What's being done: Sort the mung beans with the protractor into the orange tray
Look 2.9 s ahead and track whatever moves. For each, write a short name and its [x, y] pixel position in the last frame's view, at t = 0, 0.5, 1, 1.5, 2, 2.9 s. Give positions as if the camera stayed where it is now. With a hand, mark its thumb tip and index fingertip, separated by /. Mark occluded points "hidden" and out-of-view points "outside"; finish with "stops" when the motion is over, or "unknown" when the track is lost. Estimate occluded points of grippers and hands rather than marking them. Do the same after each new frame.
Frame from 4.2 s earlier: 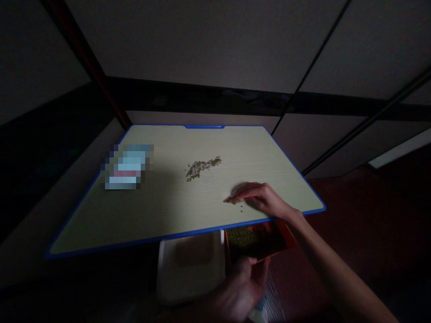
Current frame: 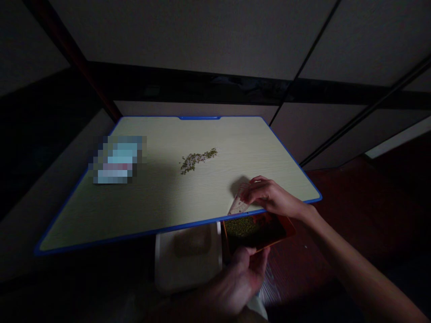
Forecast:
clear plastic protractor: [239, 205] [262, 202] [267, 191] [267, 203] [268, 203] [269, 192]
orange tray: [257, 233] [257, 233] [257, 233] [258, 233] [247, 235] [244, 235]
right hand: [247, 200]/[247, 211] [272, 196]/[270, 206] [276, 188]/[267, 187] [273, 199]/[262, 196] [275, 200]/[265, 198] [276, 190]/[272, 186]

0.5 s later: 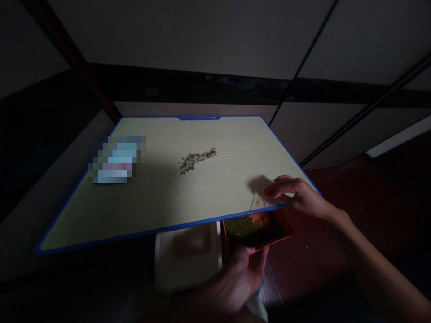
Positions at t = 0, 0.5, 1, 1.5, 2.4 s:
clear plastic protractor: [261, 202] [266, 190] [266, 202] [267, 203] [268, 192]
orange tray: [256, 233] [256, 233] [258, 233] [246, 234] [243, 234]
right hand: [271, 196]/[269, 205] [275, 188]/[266, 186] [272, 199]/[261, 196] [273, 200]/[264, 197] [275, 190]/[271, 185]

